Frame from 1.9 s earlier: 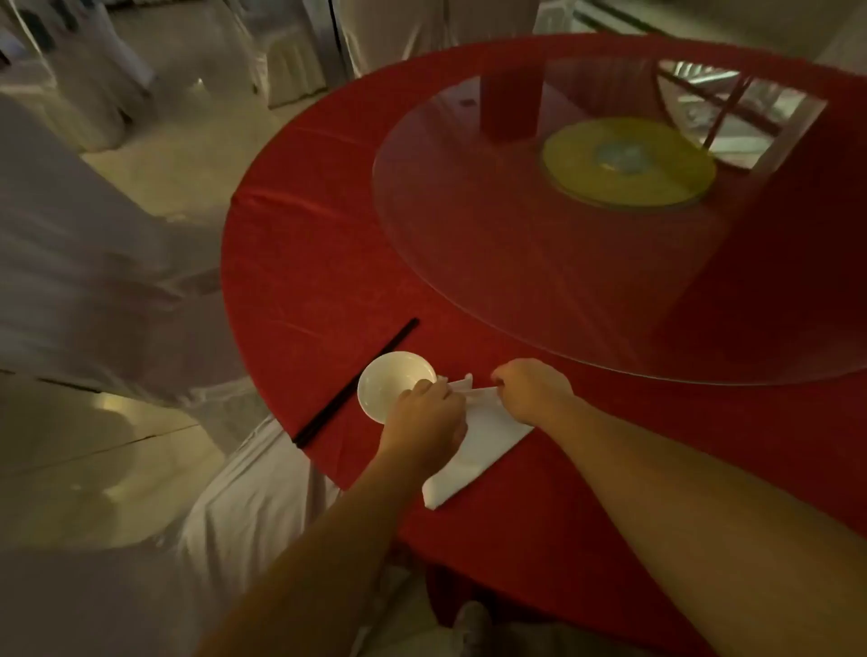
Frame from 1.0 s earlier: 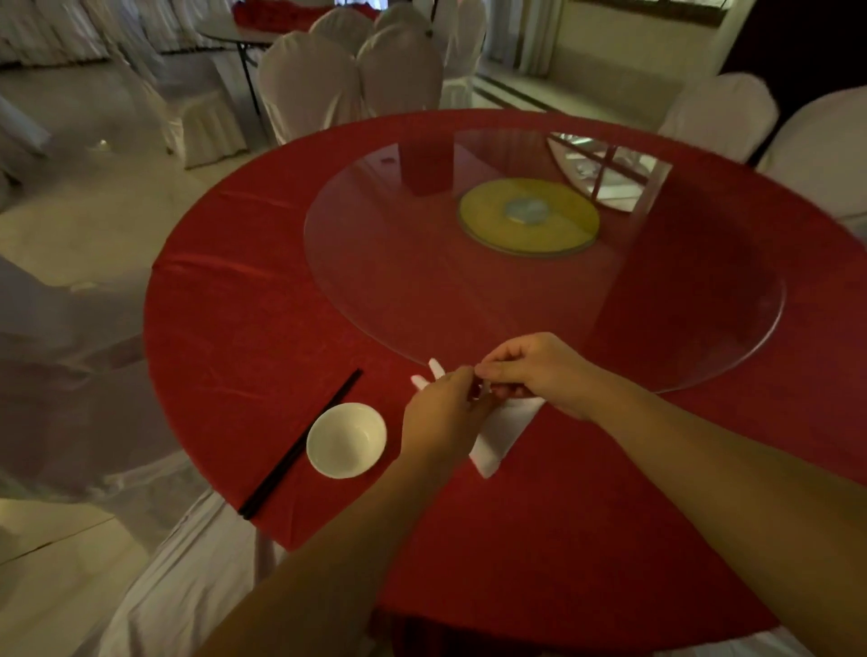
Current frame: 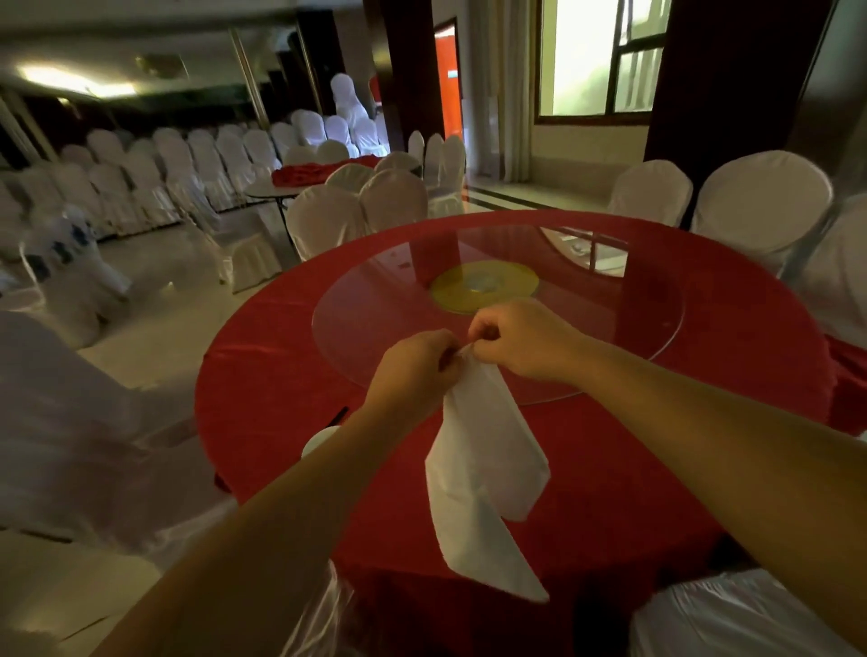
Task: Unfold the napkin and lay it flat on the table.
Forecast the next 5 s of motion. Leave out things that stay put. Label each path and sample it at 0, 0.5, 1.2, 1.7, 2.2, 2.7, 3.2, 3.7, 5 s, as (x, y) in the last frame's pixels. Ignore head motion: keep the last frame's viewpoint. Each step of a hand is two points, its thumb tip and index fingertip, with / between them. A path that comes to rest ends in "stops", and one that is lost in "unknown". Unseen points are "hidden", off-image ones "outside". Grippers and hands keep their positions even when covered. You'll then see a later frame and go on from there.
white cloth napkin: (485, 467) (514, 394) (513, 410) (512, 401) (507, 447) (507, 447) (504, 443) (504, 444) (507, 454)
left hand: (458, 358)/(454, 361) (388, 392)/(378, 422) (296, 338)/(303, 340) (346, 298)/(353, 301) (409, 336)/(400, 331) (393, 469)/(386, 480) (419, 519)/(409, 540) (409, 522)/(401, 534) (456, 490)/(440, 463)
right hand: (468, 349)/(471, 349) (560, 261)/(543, 255) (719, 228)/(700, 219) (661, 249)/(657, 238) (569, 315)/(576, 310) (627, 428)/(632, 434) (636, 518)/(644, 532) (649, 522)/(653, 533) (575, 474)/(603, 453)

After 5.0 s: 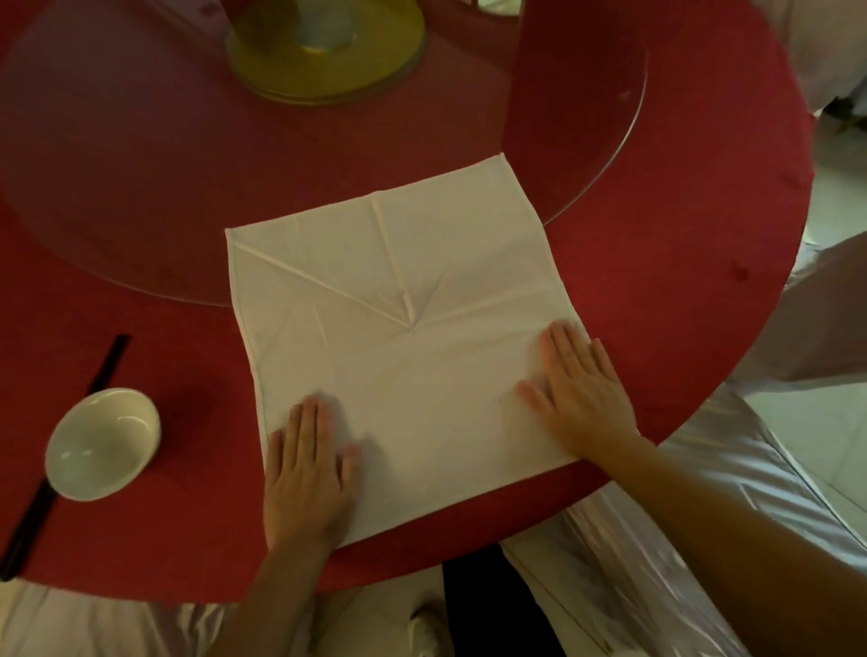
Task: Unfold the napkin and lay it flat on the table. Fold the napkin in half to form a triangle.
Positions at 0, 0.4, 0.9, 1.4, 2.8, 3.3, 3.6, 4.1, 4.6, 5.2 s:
white cloth napkin: (417, 345) (414, 339) (439, 368) (433, 338) (437, 349) (467, 371) (474, 379) (478, 383) (476, 382) (499, 392)
left hand: (353, 447)/(318, 403) (355, 436)/(317, 409) (370, 254)/(345, 230) (329, 250)/(290, 222) (270, 323)/(263, 325) (438, 449)/(437, 447) (482, 472)/(481, 473) (509, 482)/(510, 471) (515, 487)/(510, 466) (307, 513)/(303, 527)
right hand: (523, 380)/(553, 332) (526, 373)/(554, 324) (371, 270)/(375, 229) (473, 214)/(495, 183) (313, 237)/(312, 238) (558, 416)/(553, 387) (601, 427)/(595, 435) (624, 420)/(622, 432) (623, 423)/(624, 432) (640, 468)/(636, 471)

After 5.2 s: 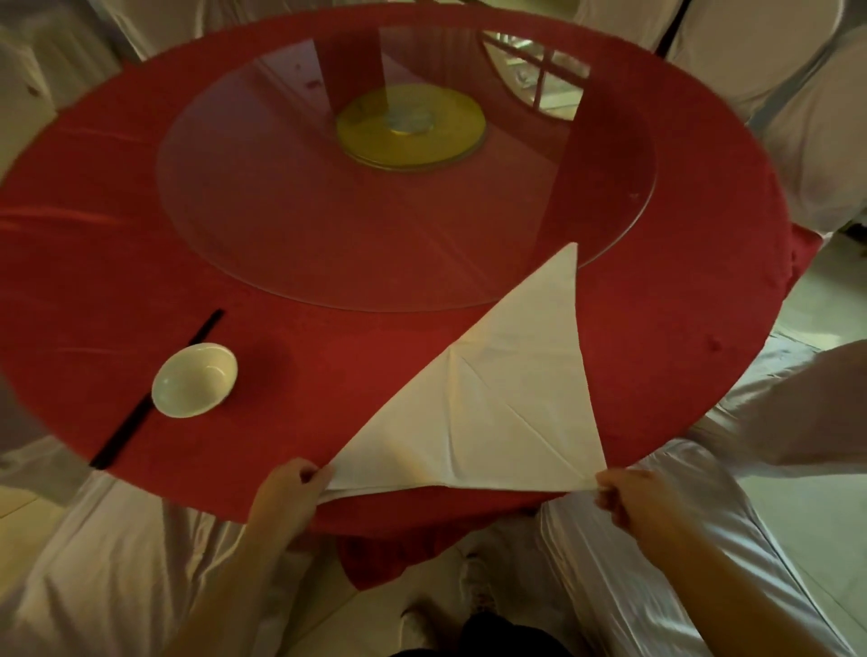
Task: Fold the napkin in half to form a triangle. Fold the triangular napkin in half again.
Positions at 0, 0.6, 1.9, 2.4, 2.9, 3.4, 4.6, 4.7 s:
white cloth napkin: (497, 409) (477, 435) (472, 436) (475, 431) (466, 430) (453, 439) (522, 397) (527, 391)
left hand: (329, 465)/(323, 477) (271, 454)/(276, 447) (361, 437)/(312, 422) (330, 437)/(266, 433) (288, 440)/(278, 446) (277, 417)/(286, 417) (514, 244)/(521, 262) (559, 241)/(562, 256)
right hand: (603, 484)/(599, 485) (549, 577)/(550, 585) (500, 356)/(509, 324) (554, 308)/(577, 279) (472, 433)/(489, 387) (390, 527)/(442, 476) (535, 558)/(540, 542) (538, 554)/(541, 541)

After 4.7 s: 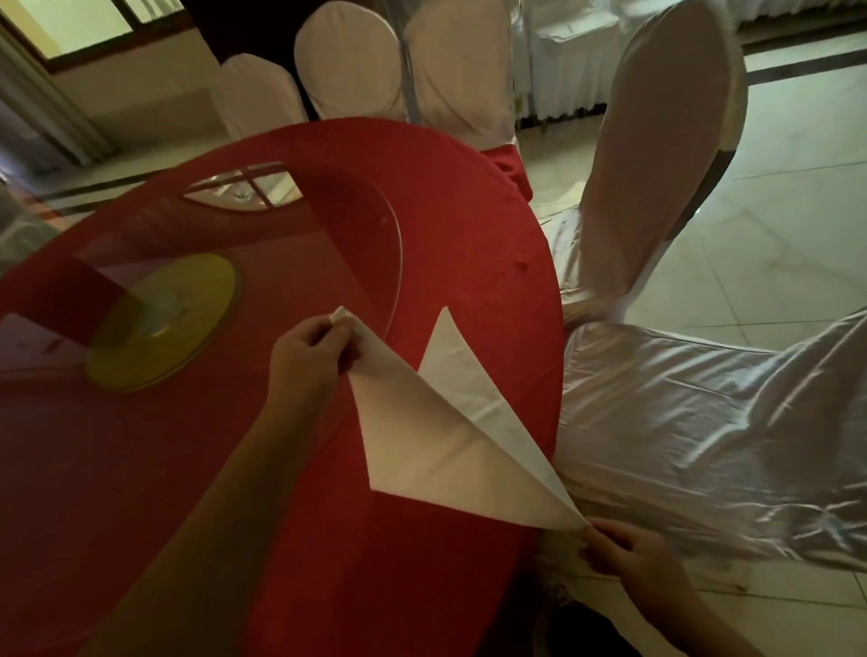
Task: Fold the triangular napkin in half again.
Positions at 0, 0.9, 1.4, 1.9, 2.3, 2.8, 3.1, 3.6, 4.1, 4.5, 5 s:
white cloth napkin: (444, 440) (472, 438) (476, 428) (465, 415) (481, 434) (470, 430) (466, 442) (466, 439) (449, 459) (436, 472) (438, 485)
left hand: (347, 320)/(360, 328) (447, 307)/(442, 314) (444, 420)/(419, 405) (462, 451)/(419, 441) (470, 449)/(403, 453) (466, 450)/(390, 457) (460, 489)/(420, 504) (549, 507)/(543, 537) (466, 604)/(464, 600) (388, 600)/(355, 613) (419, 494)/(376, 515)
right hand: (580, 538)/(571, 528) (568, 534)/(592, 537) (605, 528)/(618, 526) (407, 452)/(388, 435) (420, 422)/(402, 397) (419, 349)/(411, 317) (413, 424)/(393, 415) (401, 458)/(395, 458) (385, 438)/(375, 441) (384, 427)/(366, 420) (393, 491)/(368, 472)

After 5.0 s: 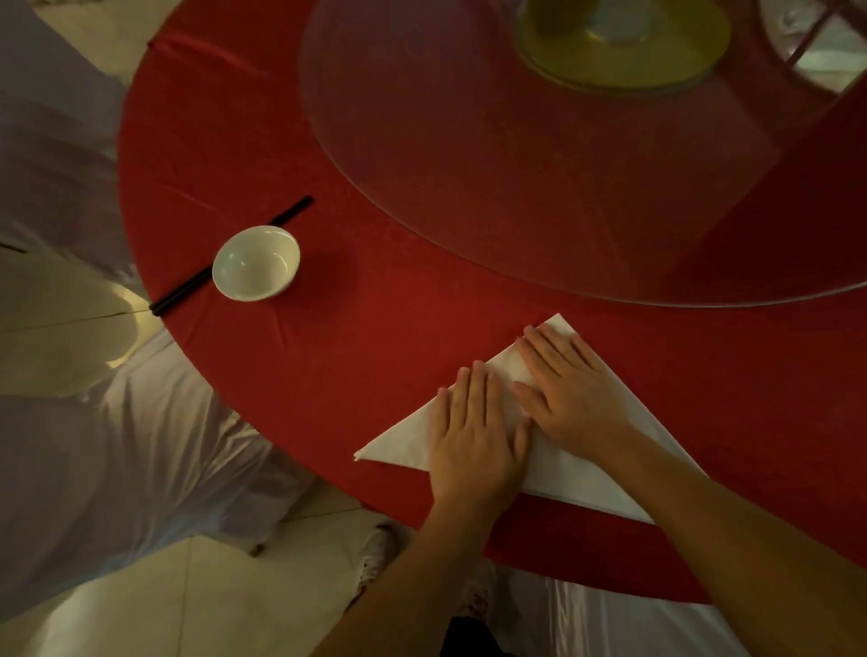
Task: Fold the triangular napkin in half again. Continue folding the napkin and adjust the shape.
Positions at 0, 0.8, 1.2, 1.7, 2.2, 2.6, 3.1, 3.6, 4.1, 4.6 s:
white cloth napkin: (539, 433) (566, 439) (552, 430) (603, 444) (618, 448) (626, 452) (630, 451) (638, 440) (629, 439) (631, 443)
left hand: (524, 415)/(487, 369) (412, 444)/(377, 411) (393, 430)/(380, 448) (538, 448)/(524, 461) (580, 430)/(603, 380) (597, 442)/(611, 382) (601, 477)/(620, 410) (597, 421)/(606, 379) (604, 386)/(604, 328) (604, 381)/(598, 316)
right hand: (517, 381)/(526, 342) (519, 401)/(542, 345) (496, 492)/(548, 436) (481, 440)/(523, 410) (700, 494)/(673, 507) (736, 505)/(718, 527) (745, 496)/(735, 511) (589, 461)/(604, 449) (494, 473)/(566, 458) (563, 492)/(610, 467)

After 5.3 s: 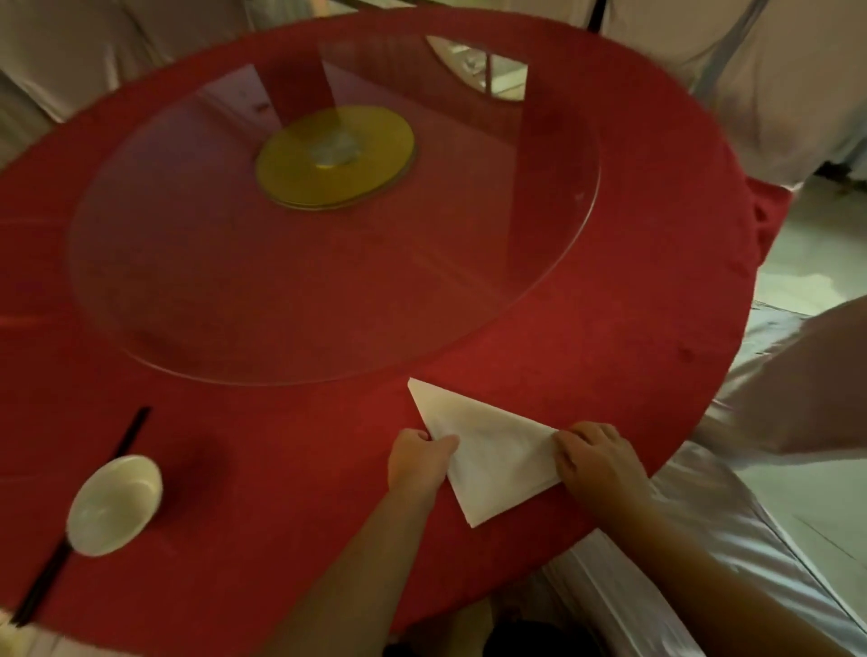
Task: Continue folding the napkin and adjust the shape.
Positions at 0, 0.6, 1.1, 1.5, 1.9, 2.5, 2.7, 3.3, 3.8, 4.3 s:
white cloth napkin: (490, 452) (528, 457) (545, 450) (541, 457) (540, 448) (525, 467) (525, 473) (478, 494) (248, 501) (215, 519)
left hand: (455, 440)/(440, 447) (493, 453)/(494, 420) (562, 489)/(550, 461) (516, 514)/(512, 473) (547, 551)/(516, 497) (540, 563)/(509, 505) (522, 562)/(498, 511) (380, 513)/(382, 503) (240, 557)/(240, 536) (161, 561)/(166, 552)
right hand: (567, 461)/(567, 450) (582, 467)/(580, 455) (596, 441)/(593, 432) (597, 448)/(596, 441) (517, 479)/(499, 455) (504, 433)/(504, 396) (519, 449)/(488, 406) (466, 477)/(457, 473) (267, 484)/(263, 476) (243, 502)/(261, 500)

